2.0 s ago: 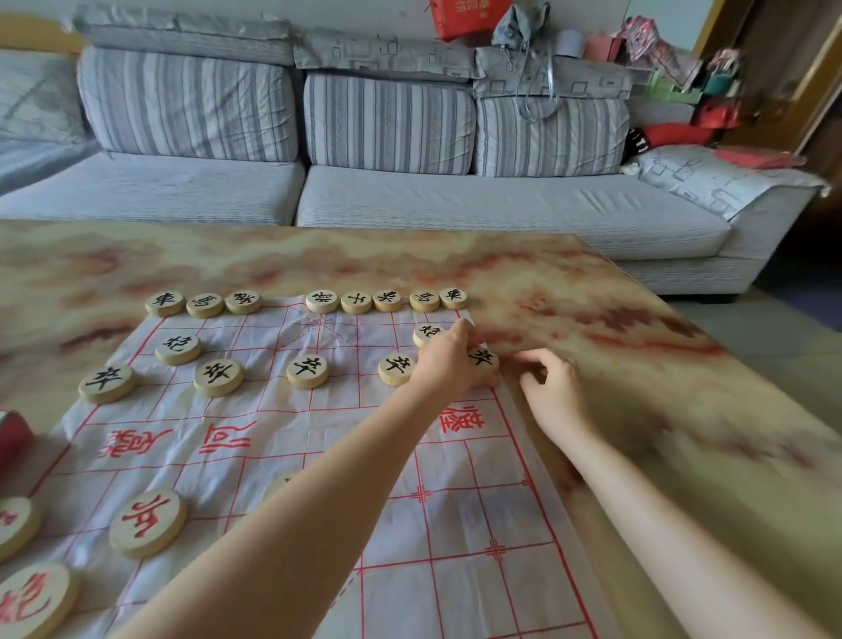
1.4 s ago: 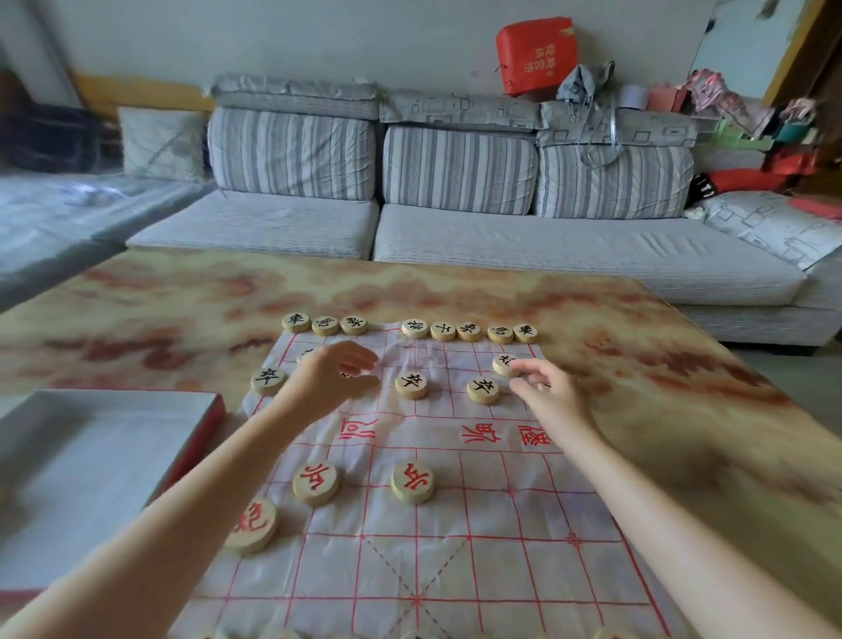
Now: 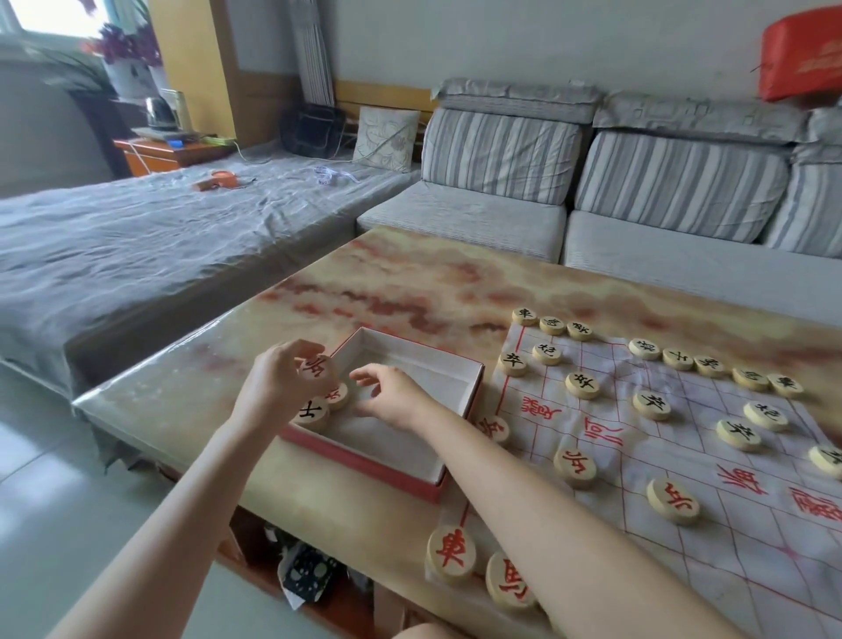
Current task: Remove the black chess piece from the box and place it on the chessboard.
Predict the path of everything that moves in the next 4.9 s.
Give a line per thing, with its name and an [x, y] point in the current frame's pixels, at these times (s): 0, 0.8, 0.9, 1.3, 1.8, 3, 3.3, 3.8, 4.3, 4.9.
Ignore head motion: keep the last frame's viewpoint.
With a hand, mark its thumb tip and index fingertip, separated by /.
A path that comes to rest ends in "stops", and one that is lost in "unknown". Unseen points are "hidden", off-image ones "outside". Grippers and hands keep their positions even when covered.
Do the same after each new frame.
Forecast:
round wooden black advisor piece: [311, 412] [311, 412] [311, 412] [311, 412] [311, 412] [311, 412] [311, 412] [313, 404] [316, 396] [280, 397]
round wooden red soldier piece: [313, 365] [355, 366] [382, 369] [495, 400] [654, 442] [786, 540] stops
round wooden red cannon piece: [335, 394] [415, 389] [450, 404] [628, 470] outside outside stops
left hand: [334, 385]/[324, 350] [372, 386]/[364, 352] [401, 387]/[392, 348] [544, 414]/[534, 379] [675, 469]/[666, 426] [807, 567]/[795, 501] [737, 493]/[740, 455] [363, 422]/[369, 391] [329, 404]/[320, 372] [304, 403]/[286, 371]
right hand: [349, 408]/[349, 373] [402, 409]/[414, 372] [436, 423]/[448, 385] [611, 490]/[617, 446] outside outside [798, 588]/[798, 540] [536, 480]/[533, 443] [419, 432]/[419, 403] [308, 429]/[313, 393]

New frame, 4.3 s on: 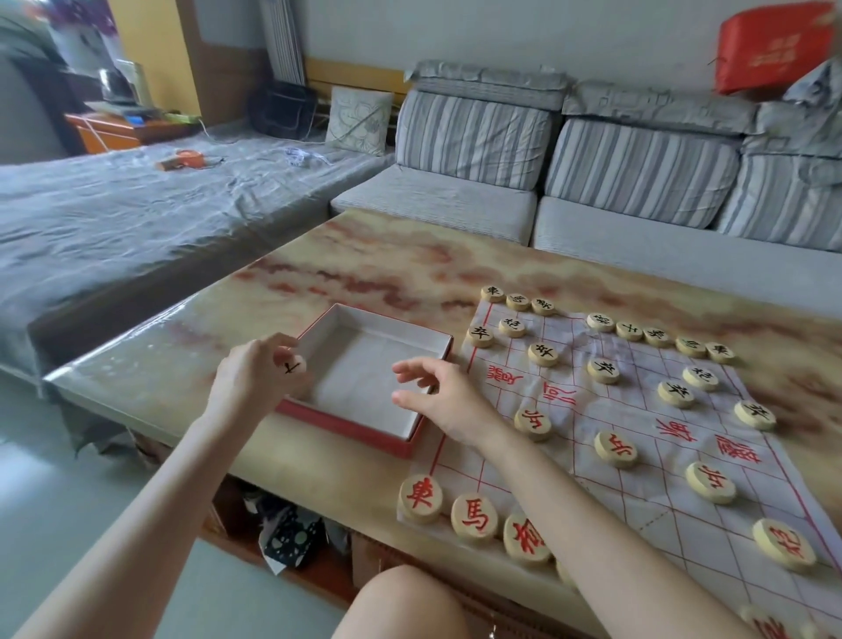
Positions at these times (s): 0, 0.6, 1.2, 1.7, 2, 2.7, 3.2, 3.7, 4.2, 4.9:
round wooden black advisor piece: [293, 366] [261, 368] [268, 370] [380, 355] [479, 369] [570, 398] [562, 350] [573, 313] stops
round wooden red soldier piece: hidden [287, 385] [361, 367] [500, 369] [652, 406] [805, 512] stops
left hand: [307, 372]/[297, 343] [282, 370]/[264, 341] [285, 378]/[274, 341] [409, 373]/[397, 328] [516, 387]/[500, 343] [604, 421]/[599, 380] [590, 365]/[581, 331] [583, 322]/[584, 298] [581, 323]/[576, 302] [578, 308]/[579, 296]
right hand: [391, 393]/[391, 367] [286, 396]/[291, 364] [358, 389]/[362, 353] [489, 393]/[497, 356] [633, 424]/[643, 394] [786, 529]/[804, 504] [700, 422]/[698, 404] [682, 369]/[675, 351] [667, 374]/[662, 354] [649, 389]/[643, 370]

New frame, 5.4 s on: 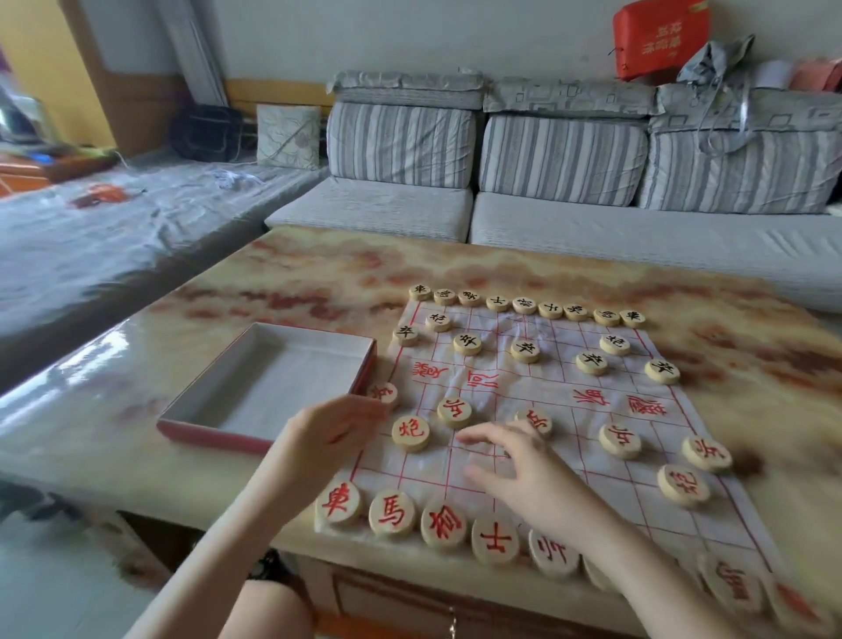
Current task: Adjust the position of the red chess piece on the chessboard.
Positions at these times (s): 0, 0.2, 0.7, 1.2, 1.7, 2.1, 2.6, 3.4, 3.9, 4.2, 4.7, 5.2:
left hand: [371, 432]/[392, 415] [339, 495]/[348, 455] [347, 533]/[346, 474] [344, 531]/[339, 478] [398, 548]/[390, 487] [481, 569]/[439, 503] [453, 561]/[448, 487] [571, 600]/[555, 522] [572, 581]/[548, 527] [568, 579]/[545, 525] [595, 586]/[570, 503] [674, 595]/[700, 534]
right hand: [460, 461]/[449, 430] [396, 511]/[396, 449] [367, 531]/[378, 471] [365, 540]/[380, 485] [486, 560]/[498, 484] [476, 570]/[490, 509] [485, 572]/[491, 520] [606, 592]/[614, 523] [596, 597]/[597, 528] [593, 597]/[592, 539] [648, 591]/[663, 521] [736, 611]/[739, 543]

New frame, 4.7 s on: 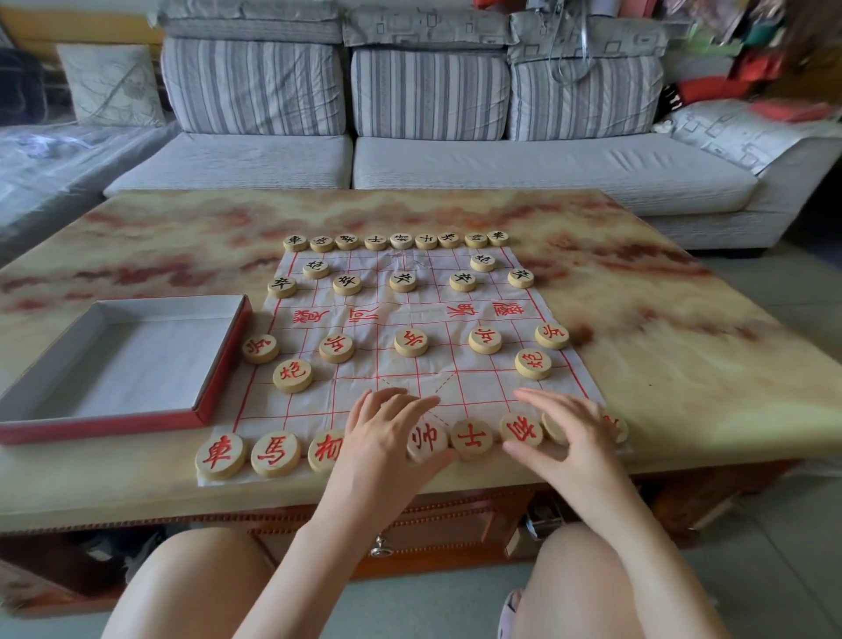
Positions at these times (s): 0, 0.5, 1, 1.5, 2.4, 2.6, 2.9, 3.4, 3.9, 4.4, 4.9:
left hand: [458, 449]/[439, 394] [523, 441]/[539, 391] [565, 458]/[533, 393] [555, 447]/[525, 393] [539, 439]/[528, 379] [534, 442]/[526, 379] [541, 443]/[527, 384] [536, 442]/[530, 384] [565, 447]/[570, 422] [563, 449]/[571, 421] [525, 370]/[530, 336]
right hand: [499, 441]/[509, 387] [566, 438]/[564, 388] [549, 449]/[553, 394] [553, 456]/[552, 389] [561, 453]/[563, 392] [566, 454]/[562, 399] [565, 456]/[561, 400] [596, 443]/[598, 388] [604, 445]/[603, 398] [601, 449]/[605, 409] [581, 356]/[575, 334]

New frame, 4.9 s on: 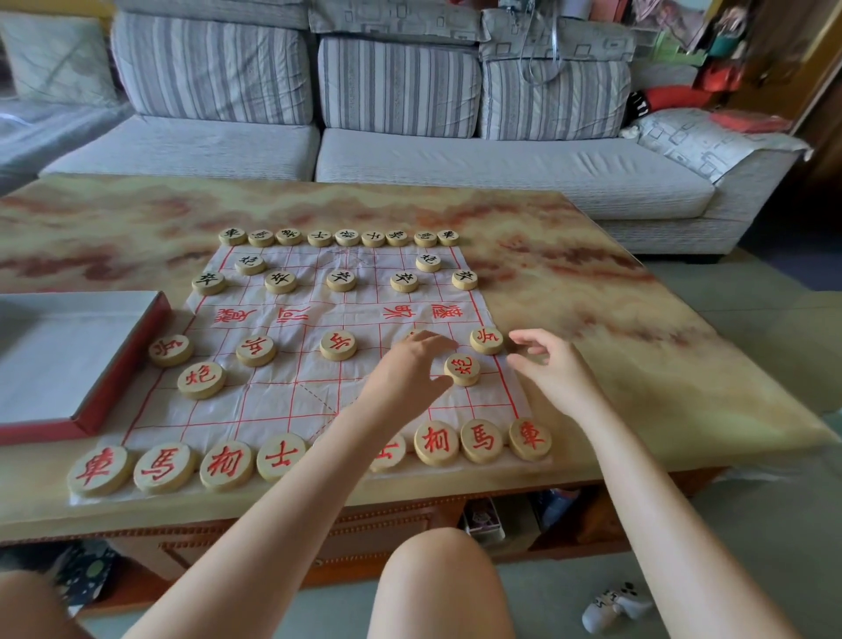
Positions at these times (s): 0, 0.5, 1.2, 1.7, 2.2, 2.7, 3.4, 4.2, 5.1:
left hand: [448, 376]/[456, 339] [480, 369]/[449, 337] [470, 368]/[464, 328] [476, 373]/[462, 340] [474, 378]/[464, 338] [416, 359]/[415, 323] [355, 345]/[332, 323] [347, 352]/[339, 320] [327, 347]/[317, 307]
right hand: [509, 361]/[506, 338] [466, 334]/[496, 325] [487, 347]/[480, 313] [481, 350]/[483, 325] [482, 352]/[482, 326] [469, 340]/[467, 313] [411, 351]/[410, 328] [404, 349]/[412, 311] [372, 338]/[377, 306]

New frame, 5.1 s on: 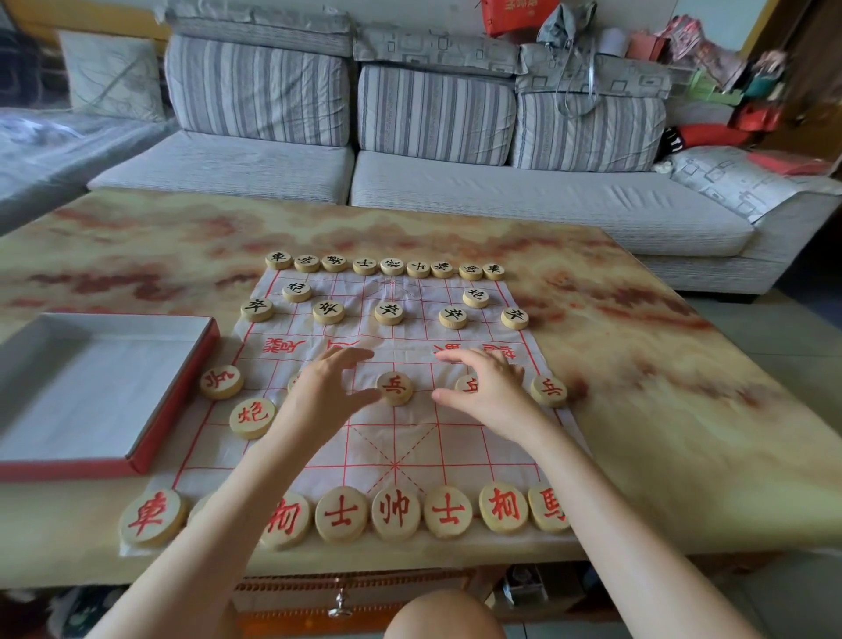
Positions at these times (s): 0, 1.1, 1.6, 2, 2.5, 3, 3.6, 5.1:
left hand: [381, 391]/[372, 347] [260, 432]/[256, 383] [262, 433]/[246, 381] [266, 436]/[247, 385] [271, 434]/[247, 396] [271, 436]/[246, 395] [161, 426]/[160, 403] [228, 385]/[232, 342]
right hand: [431, 386]/[434, 349] [322, 391]/[297, 358] [303, 396]/[310, 361] [297, 399]/[310, 363] [298, 397]/[305, 360] [295, 401]/[301, 361] [196, 395]/[231, 358] [289, 402]/[299, 362]

